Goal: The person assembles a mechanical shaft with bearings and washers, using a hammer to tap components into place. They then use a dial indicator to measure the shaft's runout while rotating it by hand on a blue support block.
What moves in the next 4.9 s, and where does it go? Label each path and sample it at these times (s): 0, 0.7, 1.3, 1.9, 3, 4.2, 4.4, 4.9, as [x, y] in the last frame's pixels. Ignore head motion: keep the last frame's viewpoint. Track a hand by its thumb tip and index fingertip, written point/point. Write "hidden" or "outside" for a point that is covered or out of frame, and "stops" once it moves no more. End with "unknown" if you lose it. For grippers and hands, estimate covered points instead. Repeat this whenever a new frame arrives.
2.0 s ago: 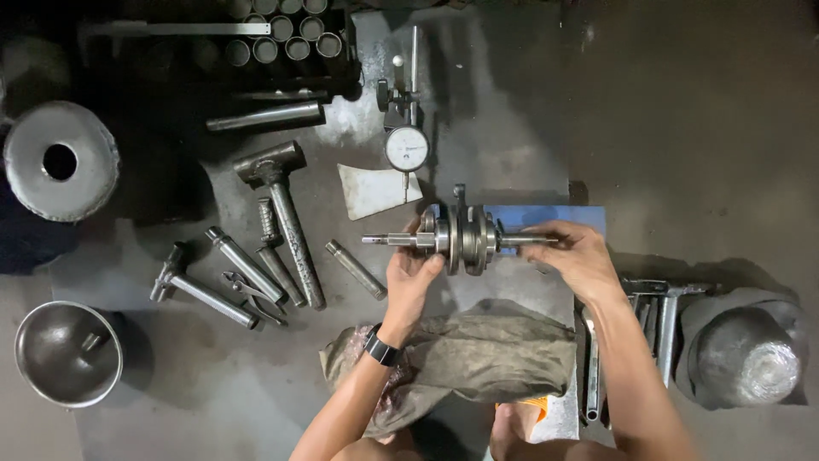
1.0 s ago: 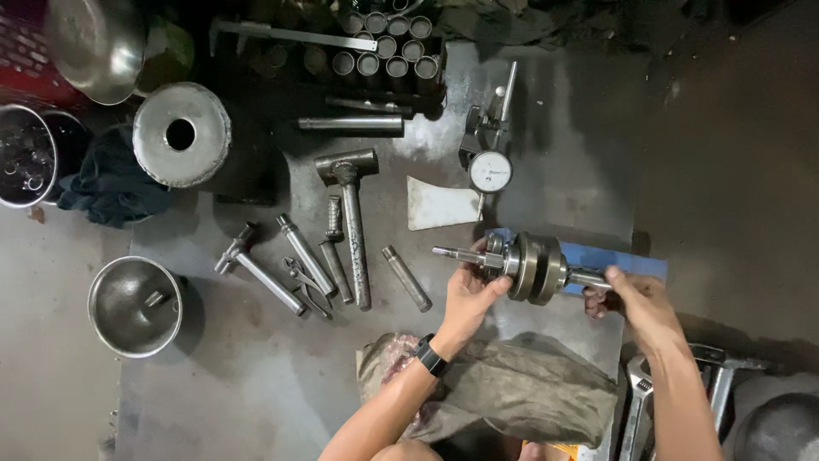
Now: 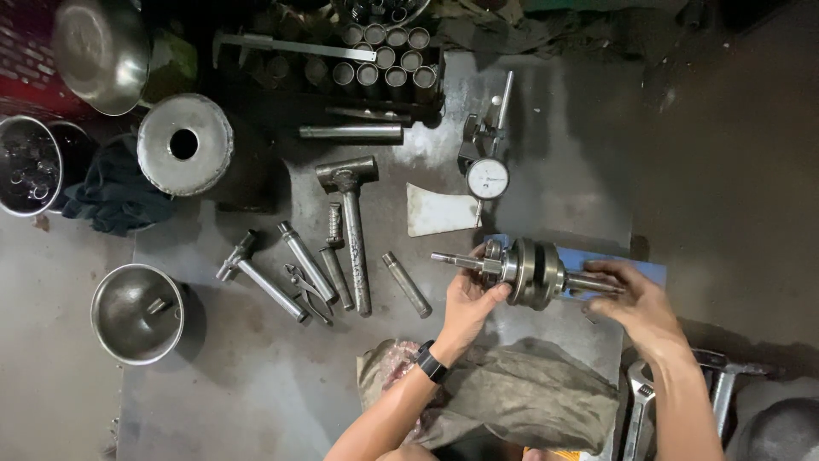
steel crankshaft assembly with bearings: [534, 273] [554, 267] [555, 259] [555, 258] [552, 281] [540, 256] [555, 261] [547, 233]
dial indicator on magnetic stand: [486, 172] [486, 172] [486, 172] [486, 172] [486, 172] [492, 190] [480, 198] [472, 210]
left hand: [506, 288]/[488, 245] [497, 274]/[483, 238] [498, 265]/[483, 231] [483, 258]/[486, 238] [476, 284]/[476, 246] [465, 167]/[471, 112] [456, 171]/[464, 117] [453, 183]/[458, 125]
right hand: [589, 300]/[590, 274] [641, 270]/[630, 232] [546, 298]/[541, 293] [558, 246]/[576, 261] [645, 274]/[641, 274] [634, 307]/[646, 290] [637, 310]/[648, 291] [640, 298]/[651, 284]

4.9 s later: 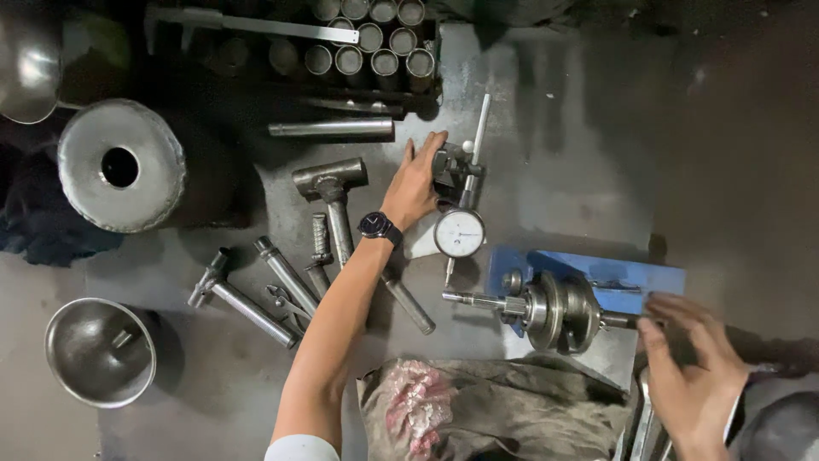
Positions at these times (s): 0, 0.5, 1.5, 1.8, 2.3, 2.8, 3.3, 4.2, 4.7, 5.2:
left hand: [438, 194]/[442, 134] [432, 200]/[426, 189] [475, 176]/[476, 195] [479, 176]/[478, 198] [481, 177]/[478, 199] [429, 186]/[448, 195] [439, 201]/[437, 193] [445, 190]/[433, 139] [443, 191]/[431, 141] [442, 226]/[412, 184]
right hand: [639, 323]/[650, 308] [493, 363]/[496, 325] [497, 350]/[498, 334] [495, 350]/[495, 333] [496, 347]/[498, 333] [498, 350]/[499, 336] [509, 352]/[509, 339] [646, 295]/[640, 293] [634, 297]/[619, 312] [624, 310]/[619, 307]

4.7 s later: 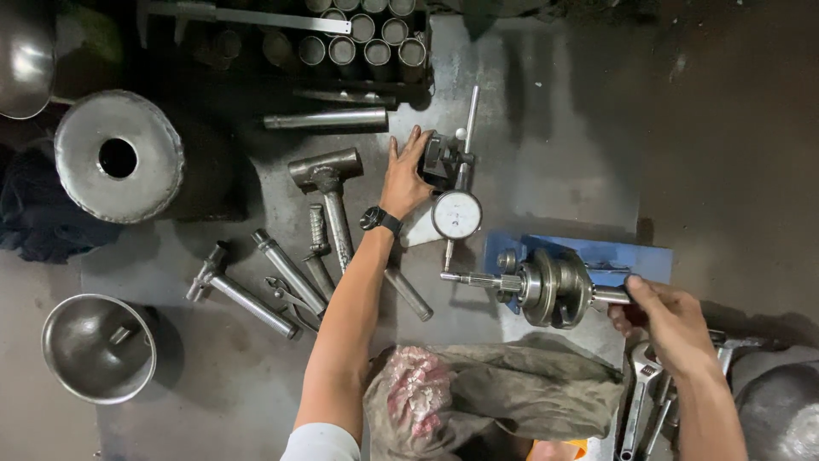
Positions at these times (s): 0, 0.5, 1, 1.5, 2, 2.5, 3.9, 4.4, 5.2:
left hand: [441, 181]/[429, 131] [442, 215]/[411, 172] [516, 306]/[490, 252] [517, 305]/[490, 257] [520, 304]/[492, 257] [524, 306]/[496, 259] stops
right hand: [633, 281]/[619, 297] [623, 294]/[618, 291] [625, 275]/[610, 292] [611, 306]/[605, 279] [612, 288]/[601, 300] [612, 301]/[603, 285] [618, 291]/[603, 298] [614, 296]/[603, 299] [609, 299]/[598, 300]

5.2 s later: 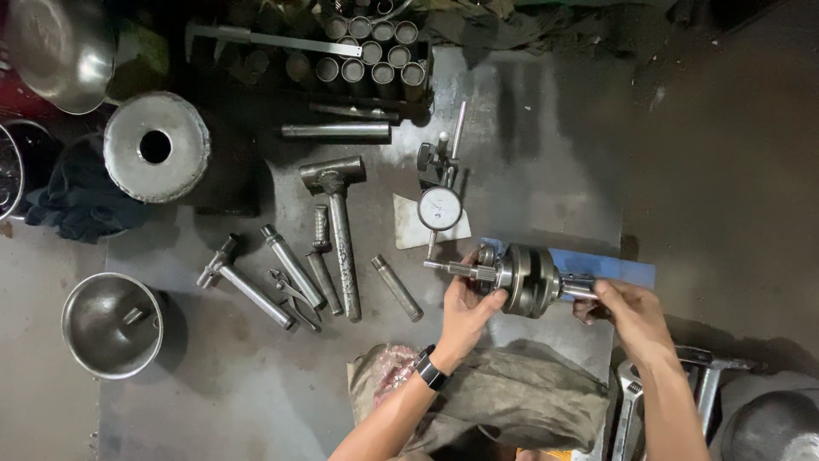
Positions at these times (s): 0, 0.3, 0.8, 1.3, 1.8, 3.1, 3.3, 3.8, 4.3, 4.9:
steel crankshaft assembly with bearings: [529, 282] [527, 281] [526, 282] [515, 270] [644, 403] [142, 277] [140, 276] [133, 280] [161, 275] [192, 339]
large steel-handled hammer: [338, 211] [338, 211] [338, 211] [338, 211] [338, 211] [355, 239] [335, 210] [144, 254] [25, 269] [238, 234]
left hand: [502, 294]/[481, 250] [501, 294]/[481, 251] [500, 294]/[480, 250] [458, 266]/[459, 260] outside/[589, 366] [112, 299]/[139, 298] [110, 293]/[137, 293] [95, 296]/[130, 299] [129, 293]/[159, 294] [172, 371]/[192, 357]
right hand: [592, 288]/[583, 289] [588, 295]/[584, 286] [587, 298]/[585, 288] [560, 249]/[560, 223] [759, 374]/[673, 316] [335, 221]/[356, 181] [302, 193]/[314, 190] [112, 271]/[121, 267] [0, 299]/[27, 293] [216, 245]/[224, 234]

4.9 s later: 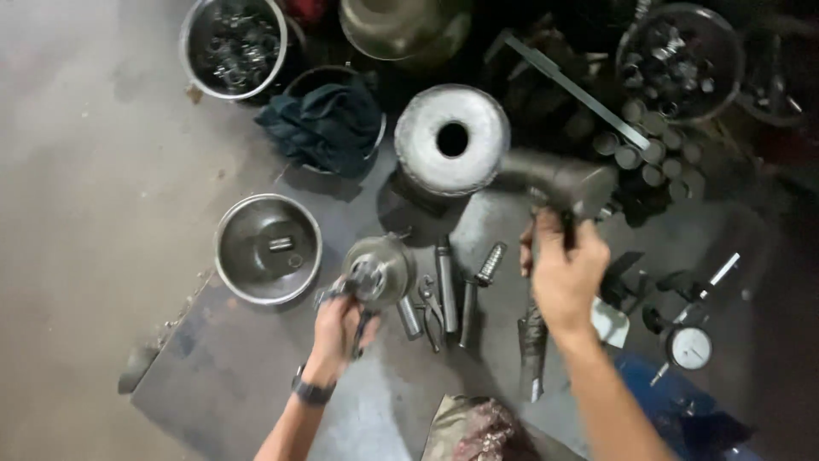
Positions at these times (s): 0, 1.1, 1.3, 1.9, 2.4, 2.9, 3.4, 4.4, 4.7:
steel crankshaft assembly with bearings: [376, 271] outside outside [783, 401] [749, 392] [746, 389] [745, 398] [727, 414] [713, 410]
large steel-handled hammer: [552, 218] [640, 239] stops
left hand: [346, 290]/[366, 287] [804, 455]/[800, 396] outside [694, 366]/[690, 370] [681, 364]/[670, 368] [678, 361]/[668, 364] [694, 377]/[674, 346] [740, 426]/[696, 360] [732, 421]/[690, 360]
right hand: [532, 216]/[531, 209] outside outside outside outside [814, 441]/[816, 421] outside/[818, 425] outside/[770, 455] outside

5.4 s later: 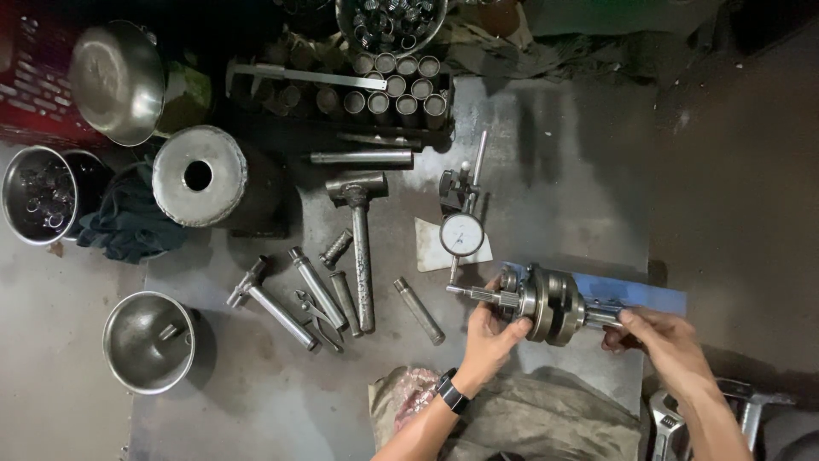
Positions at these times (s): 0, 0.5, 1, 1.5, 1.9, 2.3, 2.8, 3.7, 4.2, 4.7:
steel crankshaft assembly with bearings: [550, 306] [551, 307] [553, 306] [552, 305] [553, 305] [549, 304] [545, 314] outside outside outside
left hand: [527, 323]/[505, 276] [526, 323]/[506, 275] [528, 324]/[505, 276] [527, 323]/[505, 274] [527, 322]/[506, 275] [523, 322]/[504, 274] [476, 299]/[487, 300] outside outside outside/[738, 420]
right hand: [622, 317]/[615, 333] [615, 337]/[616, 315] [629, 313]/[615, 322] [619, 321]/[614, 327] [615, 338]/[616, 310] [624, 312]/[615, 310] [628, 328]/[617, 322] outside/[786, 378] outside outside

